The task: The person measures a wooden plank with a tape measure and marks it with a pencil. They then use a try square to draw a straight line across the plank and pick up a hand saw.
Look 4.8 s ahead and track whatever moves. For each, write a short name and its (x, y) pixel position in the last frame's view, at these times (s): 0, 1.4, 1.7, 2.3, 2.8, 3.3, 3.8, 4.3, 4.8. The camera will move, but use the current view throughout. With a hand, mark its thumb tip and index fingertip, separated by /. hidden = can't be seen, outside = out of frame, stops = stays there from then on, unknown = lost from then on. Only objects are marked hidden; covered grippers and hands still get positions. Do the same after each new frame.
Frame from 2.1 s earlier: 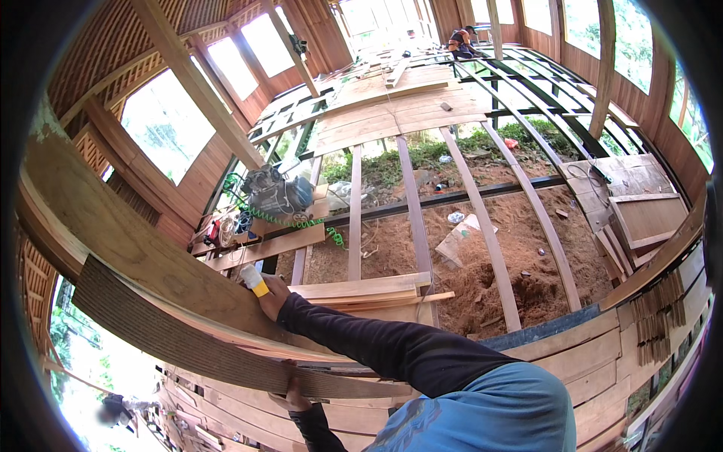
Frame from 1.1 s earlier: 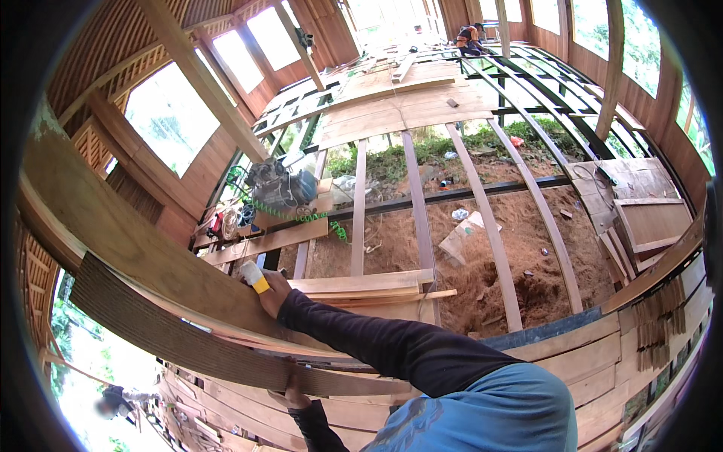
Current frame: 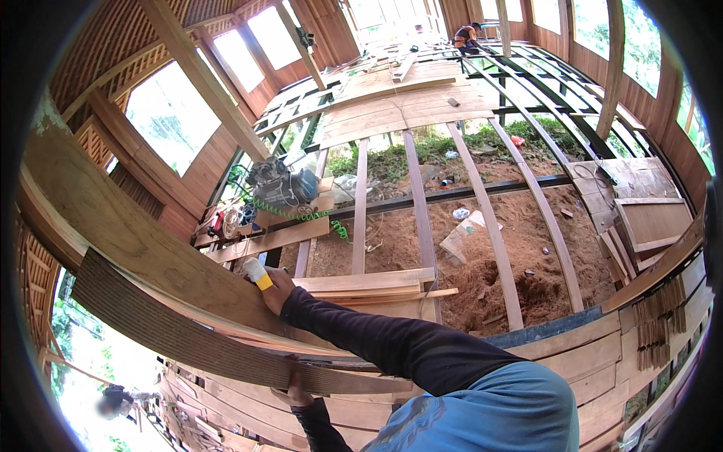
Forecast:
small white bottle with yellow label: (259, 275) (260, 274) (259, 275) (259, 275) (258, 276) (258, 276) (259, 274) (260, 274) (371, 328)
left hand: (296, 373)/(283, 357) (296, 372)/(283, 356) (296, 372)/(282, 356) (296, 372)/(286, 358) (295, 371)/(284, 358) (296, 371)/(284, 358) (297, 372)/(285, 358) (293, 372)/(282, 359) (304, 383)/(292, 378)
right hand: (259, 279)/(252, 276) (259, 277)/(252, 277) (257, 278)/(252, 277) (257, 277)/(253, 277) (257, 278)/(253, 279) (257, 277)/(252, 278) (256, 276)/(252, 278) (260, 276)/(256, 275) (368, 332)/(364, 331)

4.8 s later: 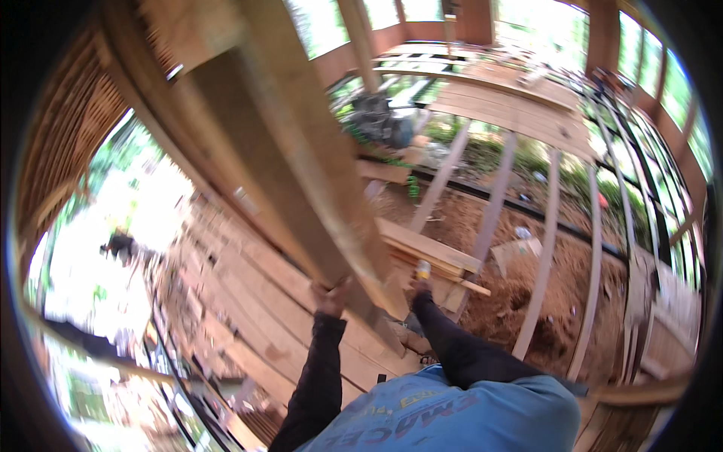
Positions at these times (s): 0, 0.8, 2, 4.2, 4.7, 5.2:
long brown wooden plank: (289, 206) (376, 193) (351, 196) (309, 193) (315, 197) (313, 231)
small white bottle with yellow label: (423, 271) (440, 343) (441, 353) hidden hidden (457, 354)
left hand: (348, 282)/(338, 272) (333, 327)/(318, 301) (309, 358)/(296, 336) (323, 293)/(281, 279) (341, 284)/(294, 278) (328, 316)/(288, 314)
right hand: (417, 273)/(414, 271) (440, 342)/(436, 348) (441, 350)/(436, 357) unknown

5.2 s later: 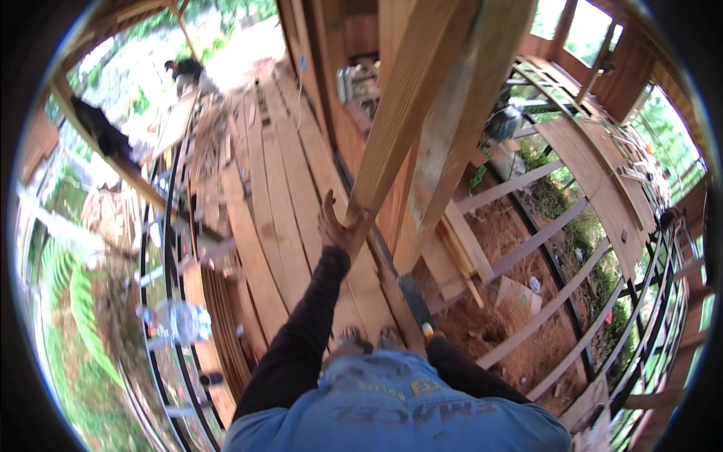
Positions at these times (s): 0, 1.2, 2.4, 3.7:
long brown wooden plank: (390, 141) (378, 216) stops
small white bottle with yellow label: (427, 331) (373, 289) (293, 211) hidden
left hand: (366, 216)/(330, 192) (282, 331)/(280, 333) (230, 260)/(230, 265) (224, 249)/(225, 258)
right hand: (426, 335)/(429, 336) (369, 291)/(370, 295) (291, 212)/(290, 214) (293, 221)/(292, 226)

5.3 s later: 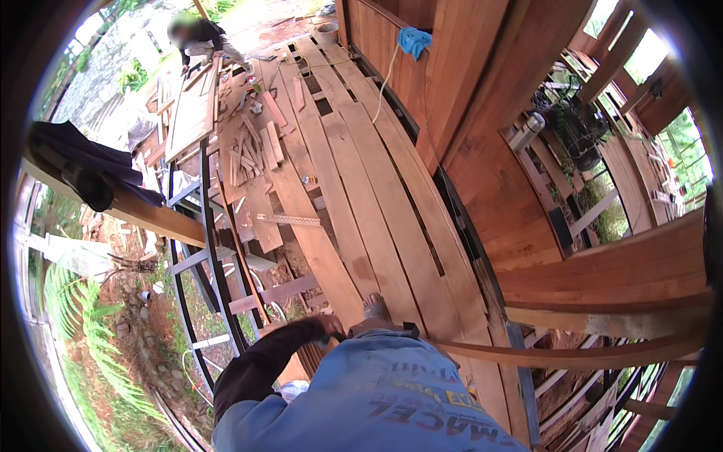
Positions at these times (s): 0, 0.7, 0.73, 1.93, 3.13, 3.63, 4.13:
long brown wooden plank: (571, 357) (571, 357) (571, 357) (595, 318) (605, 347) (614, 341) (622, 333)
small white bottle with yellow label: hidden (483, 429) (484, 437) (419, 428) outside outside (535, 445)
left hand: (341, 337)/(340, 329) (457, 367)/(455, 356) (460, 365)/(458, 354) (602, 358)/(598, 350) (602, 384)/(591, 380) (604, 375)/(597, 373) (610, 367)/(601, 366)
right hand: (465, 370)/(458, 372) (479, 428)/(471, 426) (476, 428)/(470, 427) (422, 420)/(420, 423) outside/(463, 450) outside/(517, 450) (532, 448)/(529, 447)

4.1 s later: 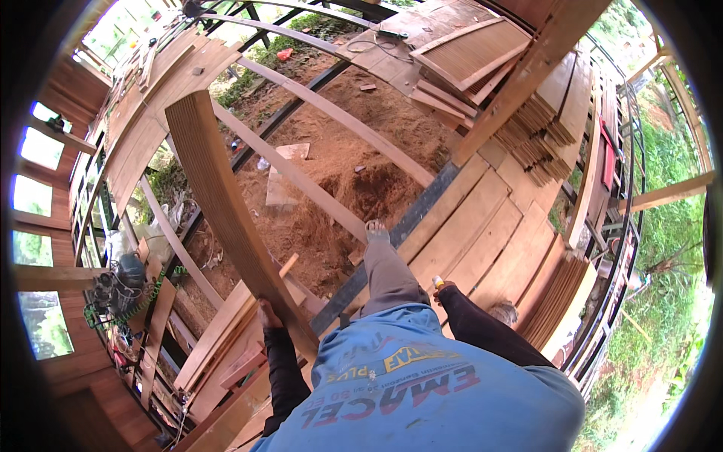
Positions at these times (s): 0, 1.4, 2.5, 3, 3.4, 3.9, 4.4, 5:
long brown wooden plank: (235, 232) (175, 147) (150, 99) (145, 82) (138, 78) (129, 74) (119, 91) (119, 74)
small white bottle with yellow label: (438, 284) (348, 94) (243, 65) (248, 58) (241, 73) (192, 56) (181, 69) (183, 64)
left hand: (269, 298)/(280, 297) (205, 196)/(219, 197) (169, 124)/(180, 132) (156, 110)/(161, 116) (150, 94)/(155, 99) (139, 82)/(143, 89) (129, 99)/(135, 102) (125, 83)/(128, 87)
right hand: (443, 290)/(443, 291) (347, 98)/(345, 100) (241, 67)/(241, 70) (242, 66)/(244, 66) (240, 73)/(243, 74) (193, 56)/(193, 57) (180, 69)/(181, 70) (180, 68)/(182, 67)

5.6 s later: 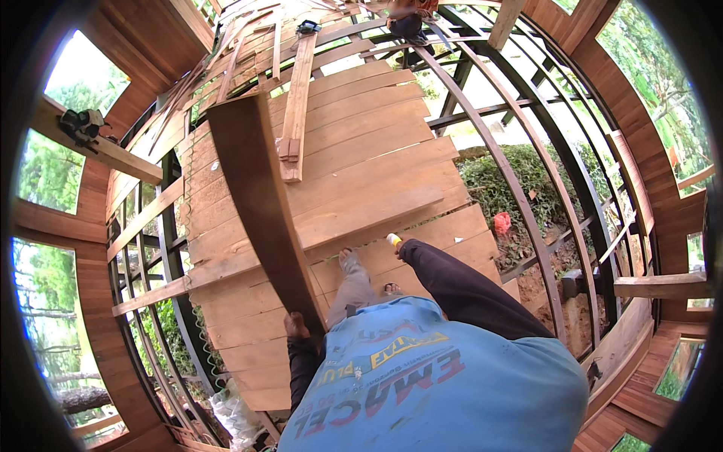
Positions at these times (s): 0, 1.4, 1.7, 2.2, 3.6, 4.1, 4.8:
long brown wooden plank: (269, 224) (263, 64) (263, 45) (263, 35) outside outside outside
small white bottle with yellow label: (394, 240) (377, 111) (370, 86) (372, 75) (355, 17) (348, 2) outside
left hand: (291, 314)/(298, 317) (255, 105)/(261, 122) (261, 77)/(264, 92) (256, 62)/(260, 73) outside/(279, 2) outside outside
right hand: (396, 247)/(395, 244) (369, 117)/(372, 115) (367, 88)/(365, 89) (361, 81)/(362, 84) (354, 17)/(352, 18) (347, 2)/(346, 4) outside

